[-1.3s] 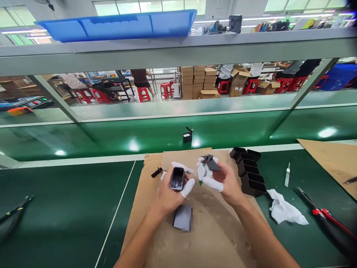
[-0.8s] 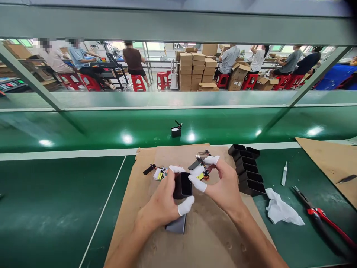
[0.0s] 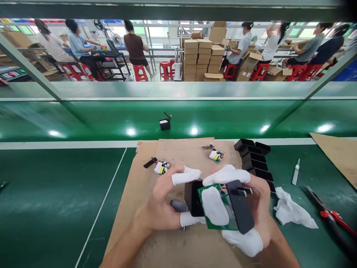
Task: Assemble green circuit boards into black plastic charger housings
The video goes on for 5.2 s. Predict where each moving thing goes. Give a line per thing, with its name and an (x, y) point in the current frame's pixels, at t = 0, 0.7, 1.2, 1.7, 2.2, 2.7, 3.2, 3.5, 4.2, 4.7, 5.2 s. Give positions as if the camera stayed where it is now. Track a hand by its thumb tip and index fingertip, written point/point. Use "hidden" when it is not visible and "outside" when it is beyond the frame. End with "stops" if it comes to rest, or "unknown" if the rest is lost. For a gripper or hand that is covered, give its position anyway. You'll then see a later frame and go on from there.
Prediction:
black plastic charger housing: (194, 198) (196, 201) (194, 199) (191, 199) (190, 199) (189, 198) (189, 198) (189, 197) (188, 196) (185, 189) (189, 167)
green circuit board with plug cap: (219, 206) (247, 205) (217, 207) (209, 204) (205, 202) (204, 201) (203, 200) (203, 199) (199, 195) (183, 170) hidden
left hand: (206, 219)/(200, 177) (207, 224)/(199, 178) (207, 217)/(201, 176) (205, 213)/(201, 176) (204, 215)/(200, 175) (204, 217)/(199, 176) (205, 216)/(199, 176) (205, 214)/(200, 175) (204, 213)/(198, 173) (176, 184)/(189, 166) (185, 162)/(182, 163)
right hand: (218, 233)/(218, 188) (253, 228)/(247, 176) (214, 233)/(220, 188) (212, 219)/(211, 187) (210, 215)/(207, 187) (211, 215)/(207, 185) (210, 210)/(205, 182) (207, 214)/(206, 184) (200, 211)/(199, 182) (196, 206)/(196, 167) (198, 168)/(199, 153)

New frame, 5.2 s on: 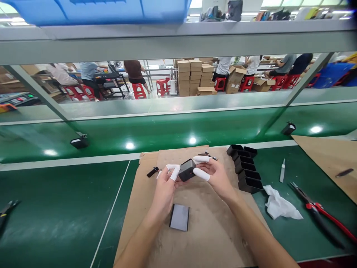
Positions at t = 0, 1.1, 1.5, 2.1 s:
black plastic charger housing: (187, 170) (195, 173) (182, 171) (185, 174)
green circuit board with plug cap: hidden (194, 166) (178, 162) (187, 169)
left hand: (183, 166)/(181, 169) (199, 184)/(191, 173) (184, 178)/(180, 172) (185, 178)/(184, 177)
right hand: (194, 171)/(195, 159) (197, 167)/(196, 161) (200, 161)/(198, 160) (209, 156)/(203, 159)

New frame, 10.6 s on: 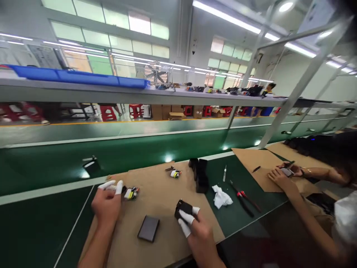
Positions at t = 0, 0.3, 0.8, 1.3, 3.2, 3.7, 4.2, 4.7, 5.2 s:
black plastic charger housing: (184, 211) (182, 216) (178, 212) (163, 162) (2, 199) stops
green circuit board with plug cap: hidden (180, 207) (171, 178) (164, 155) outside stops
right hand: (183, 221)/(177, 213) (181, 221)/(180, 211) (186, 215)/(182, 210) (164, 159)/(170, 155) unknown

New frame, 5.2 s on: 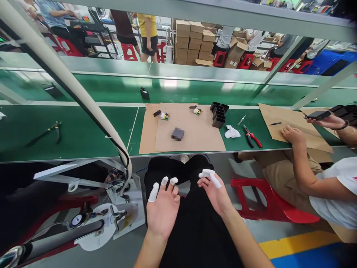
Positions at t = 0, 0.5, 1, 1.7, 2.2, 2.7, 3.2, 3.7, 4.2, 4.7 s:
black plastic charger housing: (177, 134) (177, 134) (177, 134) (164, 132) (168, 138) (184, 156) (185, 160) (181, 161) (179, 161) (178, 163)
green circuit board with plug cap: (164, 116) (164, 116) (164, 116) (164, 116) (183, 114) (207, 147) (202, 154) (195, 156) (188, 157) (187, 156)
left hand: (159, 182)/(165, 178) (154, 184)/(160, 177) (174, 163)/(171, 163) (167, 128)/(159, 123) (169, 139)/(159, 122) (188, 160)/(179, 129) (195, 162)/(190, 129) (191, 165)/(186, 131) (187, 164)/(181, 133) (190, 161)/(180, 137)
right hand: (211, 174)/(204, 171) (228, 164)/(219, 163) (222, 152)/(214, 151) (162, 113)/(163, 109) (176, 100)/(172, 103) (216, 142)/(204, 120) (210, 154)/(206, 123) (198, 158)/(196, 126) (191, 161)/(188, 132) (185, 159)/(181, 133)

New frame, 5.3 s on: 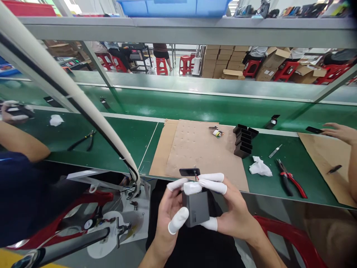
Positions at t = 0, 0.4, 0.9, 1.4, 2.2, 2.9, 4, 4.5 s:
black plastic charger housing: (196, 208) (199, 193) (195, 192) (197, 196) (198, 199) (193, 204) (194, 208) (194, 204)
green circuit board with plug cap: (192, 187) (198, 176) (198, 176) (198, 180) (191, 181) (198, 196) (215, 210) (205, 211)
left hand: (185, 207)/(184, 181) (198, 213)/(185, 181) (198, 205)/(185, 182) (197, 206)/(186, 188) (202, 216)/(183, 189) (193, 209)/(194, 201) (204, 206)/(188, 211) (205, 213)/(187, 213)
right hand: (198, 216)/(200, 183) (208, 195)/(205, 175) (204, 182)/(201, 172) (203, 184)/(200, 173) (214, 201)/(203, 182) (192, 215)/(205, 184) (217, 221)/(229, 179) (205, 232)/(231, 197)

